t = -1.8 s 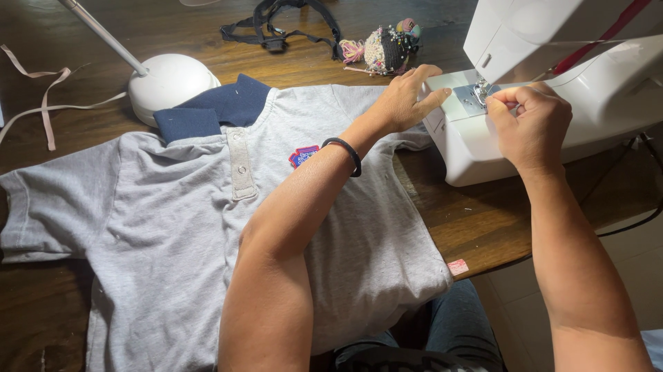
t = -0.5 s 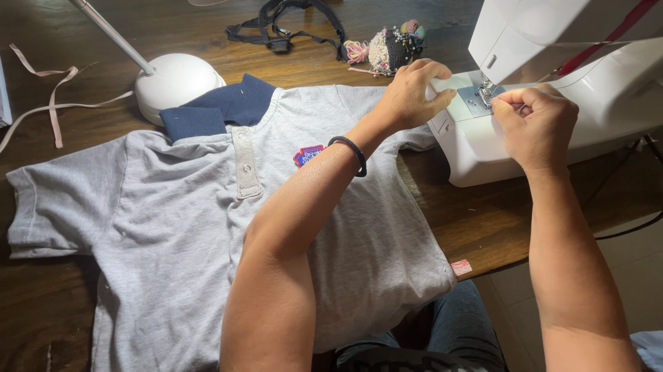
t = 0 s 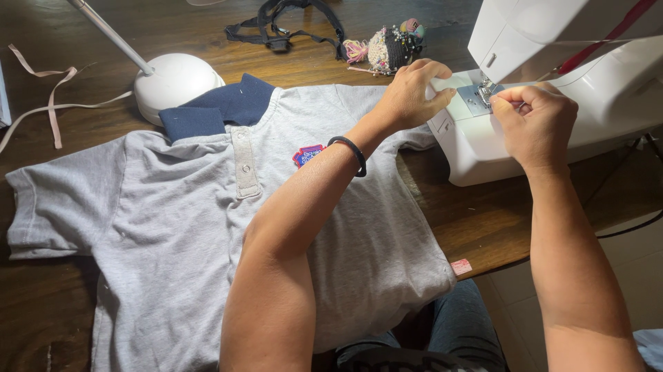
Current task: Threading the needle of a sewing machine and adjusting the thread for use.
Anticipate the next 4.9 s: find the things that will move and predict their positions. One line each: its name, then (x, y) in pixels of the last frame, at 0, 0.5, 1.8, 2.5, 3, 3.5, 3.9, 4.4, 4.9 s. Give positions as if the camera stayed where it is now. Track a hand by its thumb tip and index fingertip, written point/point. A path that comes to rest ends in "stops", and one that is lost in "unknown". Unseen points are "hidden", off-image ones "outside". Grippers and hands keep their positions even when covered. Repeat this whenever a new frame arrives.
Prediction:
left hand: (453, 93)/(449, 79) (453, 93)/(449, 79) (483, 100)/(481, 111) (459, 91)/(453, 76) (457, 90)/(457, 69) (458, 91)/(453, 73) (471, 95)/(468, 91) (483, 105)/(483, 111) (476, 103)/(476, 107)
right hand: (497, 98)/(501, 99) (498, 97)/(500, 98) (481, 99)/(490, 95) (500, 95)/(501, 99) (504, 99)/(503, 100) (502, 94)/(504, 95) (498, 95)/(501, 95) (483, 99)/(486, 100) (480, 102)/(486, 102)

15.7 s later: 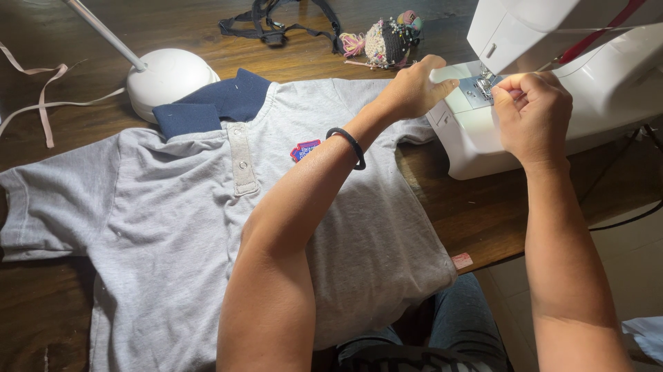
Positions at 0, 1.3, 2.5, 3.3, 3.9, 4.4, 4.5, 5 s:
left hand: (456, 84)/(444, 67) (456, 84)/(443, 67) (457, 83)/(463, 83) (500, 231)/(497, 230) (484, 90)/(486, 89) (484, 90)/(478, 100) (482, 91)/(476, 101) (452, 70)/(450, 74)
right hand: (502, 90)/(501, 92) (503, 87)/(506, 87) (502, 84)/(507, 85) (495, 89)/(493, 93) (487, 90)/(492, 91) (485, 92)/(488, 90) (482, 95)/(487, 86) (501, 86)/(503, 94)

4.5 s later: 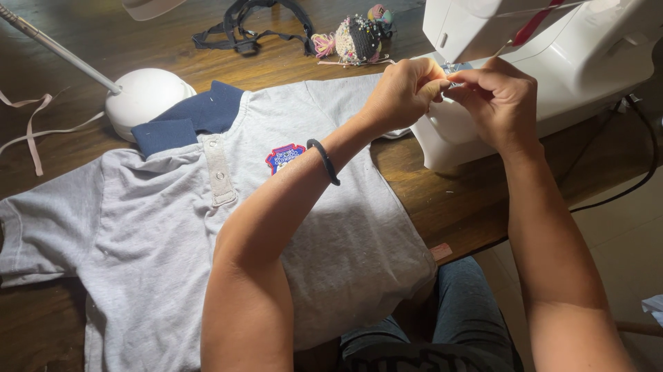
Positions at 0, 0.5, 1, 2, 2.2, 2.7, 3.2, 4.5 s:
thin white sewing thread: (448, 82) (462, 76) (462, 77) (461, 76) (461, 76) (463, 76) (461, 77) (454, 77)
left hand: (447, 82)/(442, 93) (417, 64)/(416, 67) (410, 71)/(395, 78) (410, 74)/(400, 77) (398, 74)/(379, 80) (296, 56)/(298, 58) (313, 64)/(319, 66) (440, 81)/(437, 77)
right hand: (445, 87)/(450, 77) (467, 75)/(469, 83) (470, 77)/(472, 82) (467, 77)/(471, 82) (468, 77)/(470, 81) (474, 78)/(473, 83) (470, 77)/(472, 86) (459, 78)/(462, 80)

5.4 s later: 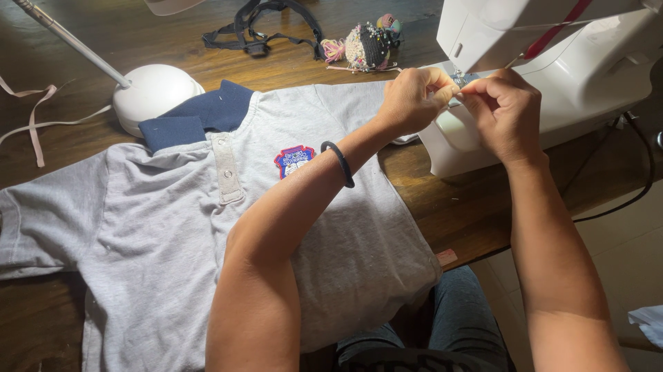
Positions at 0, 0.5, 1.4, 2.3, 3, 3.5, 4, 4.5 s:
left hand: (454, 87)/(452, 97) (431, 83)/(422, 68) (431, 84)/(435, 72) (432, 84)/(444, 75) (432, 83)/(442, 76) (432, 83)/(436, 74) (425, 78)/(431, 72) (424, 80)/(427, 71)
right hand: (459, 91)/(464, 91) (478, 87)/(478, 94) stops

